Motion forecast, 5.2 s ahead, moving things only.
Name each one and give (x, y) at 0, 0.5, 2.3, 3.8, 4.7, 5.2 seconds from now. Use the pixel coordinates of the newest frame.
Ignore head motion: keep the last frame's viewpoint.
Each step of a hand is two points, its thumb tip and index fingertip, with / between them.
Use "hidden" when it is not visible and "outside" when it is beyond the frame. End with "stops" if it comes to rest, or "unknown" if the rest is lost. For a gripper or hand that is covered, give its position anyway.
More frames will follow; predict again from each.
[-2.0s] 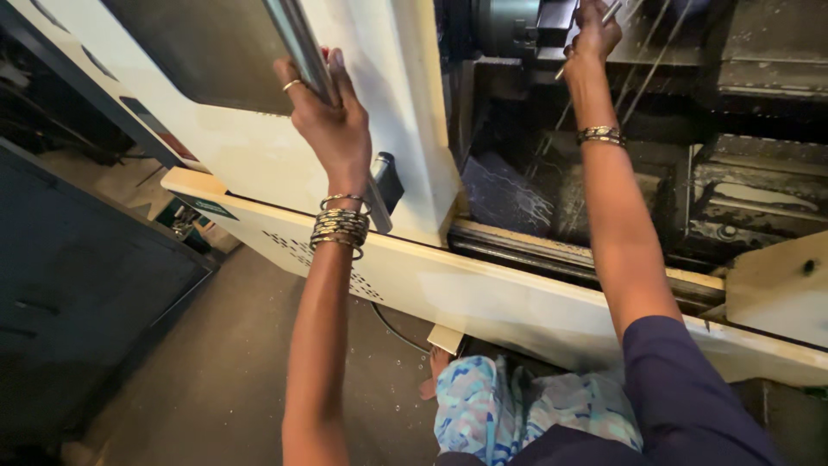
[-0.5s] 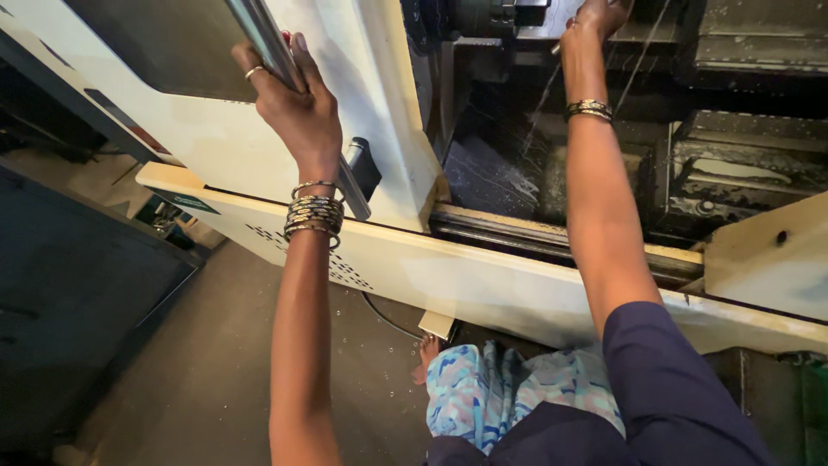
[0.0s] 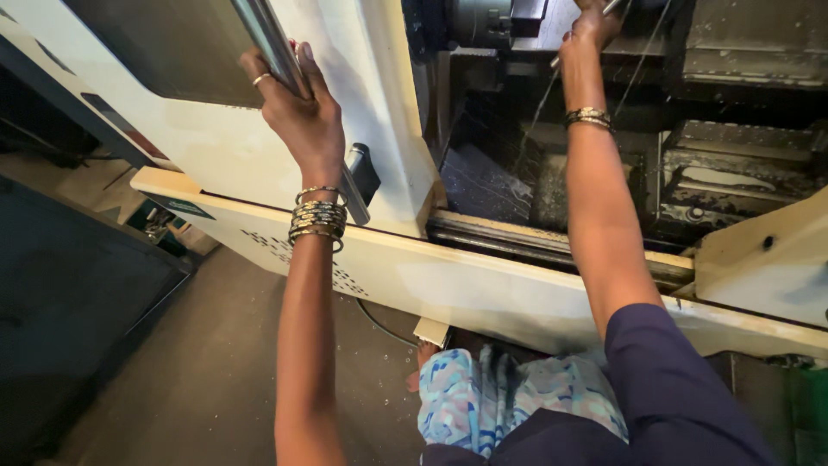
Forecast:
cream sliding machine door with window and bar handle: (222, 114) (220, 119) (422, 174) (536, 166) (555, 161) (579, 169)
short steel rod: (587, 28) (598, 18) hidden outside (773, 351) (690, 339)
left hand: (304, 51)/(277, 48) (298, 53)/(271, 51) (550, 147)/(531, 126) (764, 201)/(720, 153) (758, 199)/(716, 156) (713, 154)/(773, 171)
right hand: outside outside outside outside (768, 343)/(775, 335) (678, 346)/(697, 348)

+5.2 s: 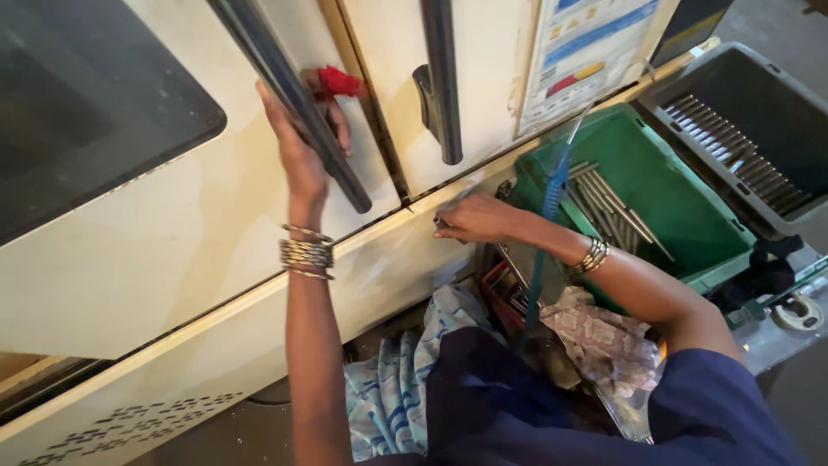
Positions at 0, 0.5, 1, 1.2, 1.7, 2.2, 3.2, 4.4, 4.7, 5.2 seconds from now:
cream sliding machine door with window and bar handle: (175, 175) (168, 170) (160, 168) (155, 169) (149, 168) stops
left hand: (264, 92)/(332, 77) (366, 42)/(409, 89) (306, 21)/(377, 86) (270, 37)/(373, 88) (296, 86)/(359, 75) (313, 89)/(358, 85) (312, 91)/(350, 74) (313, 86)/(349, 71) (313, 85)/(346, 71) (315, 85)/(342, 73)
right hand: (438, 236)/(453, 226) (434, 237)/(454, 230) (435, 247)/(458, 246) (438, 252)/(462, 245) (448, 253)/(460, 239) (450, 247)/(459, 234) (451, 241)/(454, 228) stops

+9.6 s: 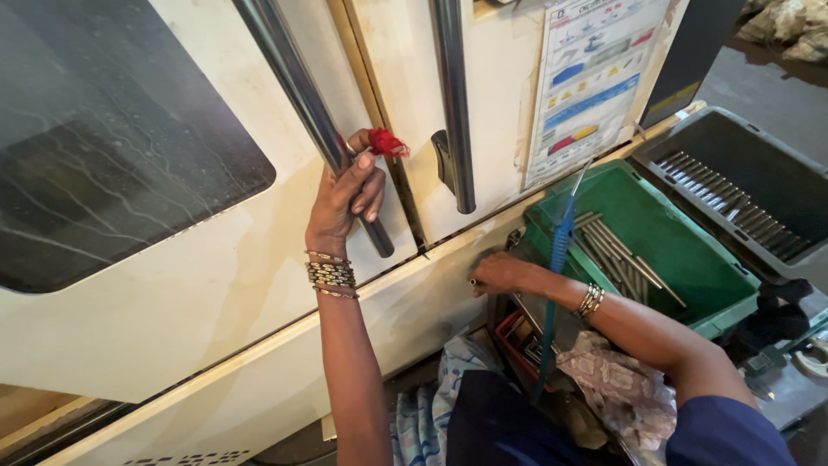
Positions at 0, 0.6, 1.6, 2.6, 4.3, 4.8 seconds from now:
cream sliding machine door with window and bar handle: (217, 217) (195, 227) outside outside outside outside
short steel rod: (476, 283) (479, 270) (434, 284) (164, 82) hidden hidden
left hand: (367, 153)/(388, 142) (320, 166)/(369, 152) (49, 222)/(79, 237) outside outside outside
right hand: (476, 295)/(476, 283) (475, 286)/(483, 274) (430, 283)/(430, 288) (148, 47)/(150, 59) unknown

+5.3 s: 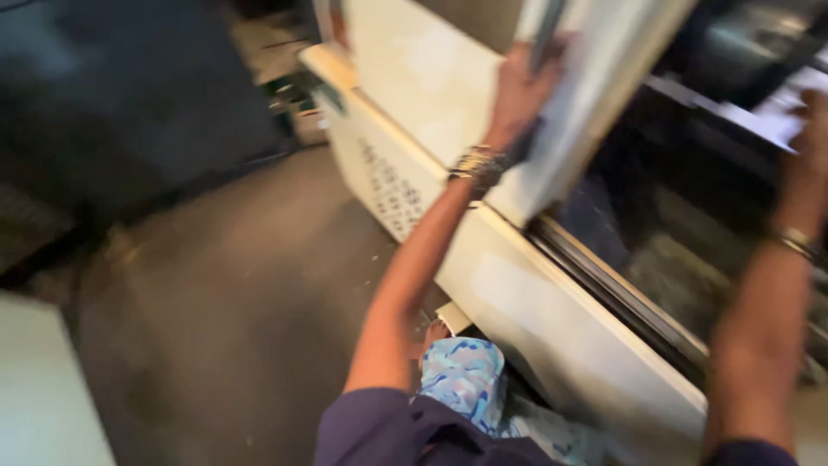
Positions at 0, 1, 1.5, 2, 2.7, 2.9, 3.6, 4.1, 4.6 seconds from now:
cream sliding machine door with window and bar handle: (453, 65) (412, 49) (461, 74) (530, 122) (665, 207) (670, 212) (662, 205) stops
left hand: (561, 59)/(568, 38) (518, 40)/(509, 80) (557, 84)/(546, 120) (679, 192)/(663, 203) outside outside outside outside/(712, 456) outside/(706, 447)
right hand: (806, 91)/outside outside unknown

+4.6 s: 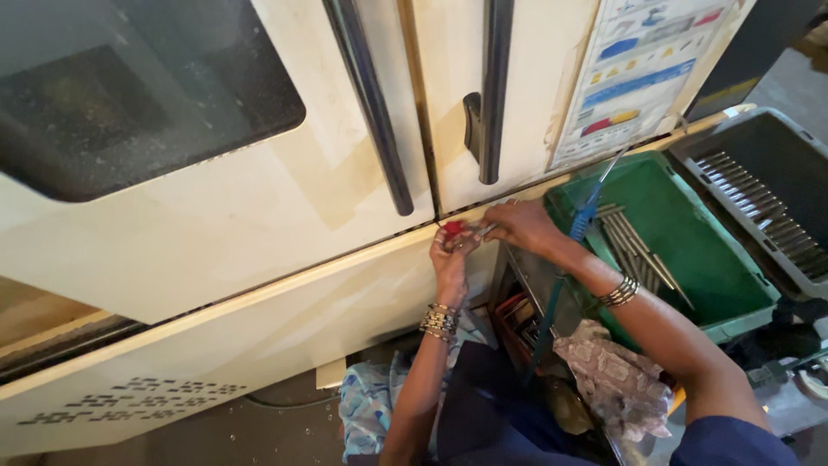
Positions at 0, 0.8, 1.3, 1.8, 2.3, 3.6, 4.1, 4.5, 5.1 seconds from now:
short steel rod: (476, 234) (486, 215) (472, 224) (464, 224) (467, 229) (473, 226) (466, 226) (466, 226) (479, 244)
left hand: (476, 238)/(463, 223) (469, 239)/(450, 222) (467, 228)/(452, 215) (451, 225)/(432, 214) (451, 224)/(437, 216) (468, 227)/(453, 210) (461, 226)/(449, 210) (459, 225)/(451, 210) (479, 240)/(458, 219)
right hand: (488, 239)/(488, 225) (501, 218)/(498, 206) (486, 234)/(481, 218) (481, 239)/(480, 213) (481, 245)/(484, 232) (480, 241)/(496, 235) (480, 254)/(476, 227) (481, 254)/(481, 232) (482, 232)/(478, 220)

